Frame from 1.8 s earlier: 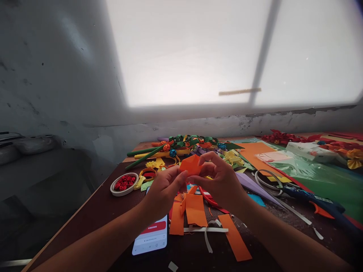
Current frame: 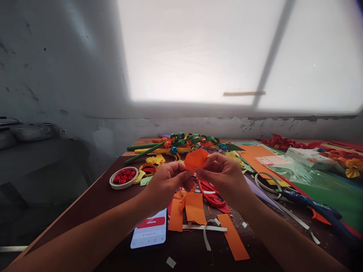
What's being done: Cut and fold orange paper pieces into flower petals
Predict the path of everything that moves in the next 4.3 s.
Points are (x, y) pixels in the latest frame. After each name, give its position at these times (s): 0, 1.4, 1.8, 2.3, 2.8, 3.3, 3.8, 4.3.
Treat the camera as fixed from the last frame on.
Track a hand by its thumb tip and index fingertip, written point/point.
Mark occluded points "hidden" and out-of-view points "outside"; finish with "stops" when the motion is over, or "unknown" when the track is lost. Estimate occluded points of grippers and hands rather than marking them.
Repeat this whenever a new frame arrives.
orange paper piece, folded: (196, 160) (192, 163) (190, 158) (190, 159) (191, 161) (191, 161) (191, 167) (190, 165)
left hand: (197, 173)/(193, 179) (189, 172)/(188, 171) (188, 170)/(186, 166) (191, 172)/(187, 173) (190, 167)/(184, 171) (192, 169)/(174, 167) (193, 172)/(183, 155) (192, 168)/(189, 172)
right hand: (194, 173)/(206, 169) (196, 175)/(197, 166) (201, 170)/(198, 164) (197, 170)/(198, 169) (192, 173)/(201, 173) (196, 167)/(206, 161) (196, 167)/(194, 156) (194, 173)/(198, 165)

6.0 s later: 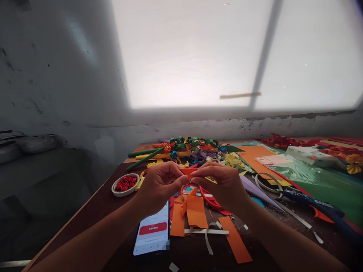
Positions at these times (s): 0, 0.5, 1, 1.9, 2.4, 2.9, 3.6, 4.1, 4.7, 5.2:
orange paper piece, folded: (189, 171) (188, 169) (191, 171) (191, 170) (194, 169) (191, 171) (188, 170) (171, 156) (171, 168) (168, 164)
orange paper square: hidden hidden hidden hidden hidden hidden hidden hidden (190, 207) (184, 195)
left hand: (189, 178)/(184, 183) (193, 176)/(182, 178) (189, 176)/(189, 173) (191, 177)/(188, 174) (193, 178)/(192, 175) (195, 180)/(191, 179) (188, 179)/(186, 176) (169, 160)/(172, 160) (172, 172)/(174, 172) (174, 168)/(172, 169)
right hand: (192, 181)/(192, 177) (192, 178)/(192, 175) (194, 181)/(191, 176) (194, 172)/(195, 164) (193, 174)/(192, 170) (196, 172)/(193, 171) (200, 169)/(200, 173) (186, 197)/(181, 192) (195, 211)/(185, 211) (187, 195)/(181, 197)

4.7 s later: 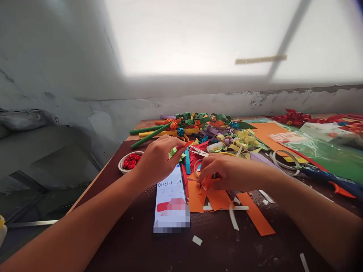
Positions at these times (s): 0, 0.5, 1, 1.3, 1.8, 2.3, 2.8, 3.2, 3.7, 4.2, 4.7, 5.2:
orange paper piece, folded: (184, 145) (181, 140) (185, 141) (183, 141) (189, 142) (209, 137) (197, 146) (199, 143) (198, 151) (209, 157) (198, 157) (200, 143)
orange paper square: (205, 184) (200, 173) (220, 135) (222, 129) (199, 147) (209, 137) (199, 148) (200, 144) (200, 153) (211, 159) (199, 158) (201, 144)
orange paper rectangle: (219, 199) (213, 185) (211, 152) (223, 189) stops
left hand: (186, 149)/(187, 149) (189, 145)/(185, 145) (191, 147)/(189, 146) (192, 146)/(190, 145) (195, 150)/(195, 148) (200, 160)/(194, 153) (196, 147)/(195, 144) (202, 154)/(200, 146) (197, 146)/(195, 135) (202, 158)/(199, 142) (191, 146)/(194, 147) (198, 148)/(189, 139)
right hand: (211, 188)/(201, 188) (203, 173)/(197, 175) (212, 140)/(213, 133) (212, 136)/(209, 133) (200, 158)/(193, 144) (206, 144)/(202, 136) (203, 147)/(202, 148) (205, 144)/(197, 135) (205, 145)/(195, 133) (205, 144)/(202, 151) (202, 151)/(192, 145) (202, 149)/(195, 154)

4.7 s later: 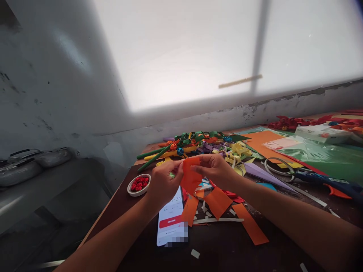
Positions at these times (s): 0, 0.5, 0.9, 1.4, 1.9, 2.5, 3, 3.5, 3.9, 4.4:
orange paper piece, folded: (191, 173) (191, 161) (193, 166) (187, 162) (191, 158) (188, 169) (192, 174) (190, 168) (187, 168) (175, 156)
orange paper square: (192, 175) (192, 162) (194, 166) (189, 162) (192, 158) (189, 169) (193, 175) (191, 169) (189, 169) (176, 156)
left hand: (183, 165)/(188, 165) (189, 166)/(183, 159) (189, 165)/(185, 166) (192, 167)/(187, 161) (192, 168)/(190, 167) (182, 164)/(185, 165) (191, 173)/(186, 154) (188, 166)/(184, 168) (189, 166)/(190, 168) (181, 159)/(181, 160)
right hand: (191, 168)/(185, 164) (193, 166)/(189, 171) (193, 168)/(196, 176) (193, 165)/(192, 175) (195, 160)/(191, 164) (200, 165)/(192, 166) (193, 168)/(191, 162) (192, 167)/(191, 166) (193, 168)/(192, 172) (222, 180)/(219, 174)

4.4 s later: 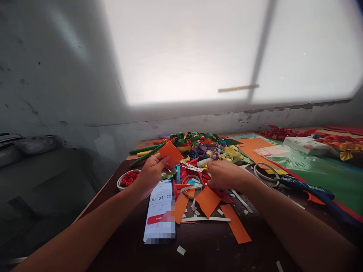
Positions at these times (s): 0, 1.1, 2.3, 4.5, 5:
orange paper piece, folded: (170, 154) (152, 145) (167, 152) hidden (174, 162)
orange paper square: (171, 154) (153, 145) (168, 152) hidden (176, 161)
scissors with red and yellow handles: (203, 174) (196, 173) (203, 167) (205, 188) (205, 188)
left hand: (175, 158)/(175, 159) (157, 146)/(157, 152) (169, 155)/(167, 163) unknown
right hand: (213, 182)/(211, 176) (193, 167)/(197, 188) (203, 154)/(200, 186) unknown

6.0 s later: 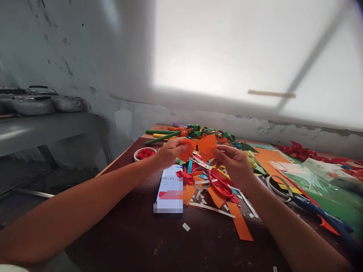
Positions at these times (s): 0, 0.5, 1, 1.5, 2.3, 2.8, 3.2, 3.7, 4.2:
orange paper piece, folded: (186, 149) (185, 143) (185, 150) (185, 151) (170, 132) (167, 130) (169, 132) (172, 134) (174, 137)
orange paper square: (207, 147) (199, 159) (200, 161) (199, 159) (187, 136) (183, 133) (186, 136) (188, 139) (190, 142)
red ribbon scrap: (186, 177) (186, 177) (186, 177) (186, 177) (186, 177) (186, 177) (186, 176) (197, 159) (201, 157)
left hand: (193, 145)/(192, 152) (191, 146)/(188, 155) (197, 158)/(192, 156) (196, 157)/(190, 158) (180, 130)/(175, 138) (177, 128)/(173, 135) (179, 130)/(176, 137) (182, 134)/(177, 140) (184, 137)/(178, 143)
right hand: (212, 151)/(211, 151) (206, 159)/(205, 159) (206, 160)/(202, 159) (206, 160)/(202, 159) (203, 161)/(202, 163) (194, 176)/(192, 172) (188, 181)/(191, 178) (200, 164)/(199, 168) (202, 161)/(203, 170)

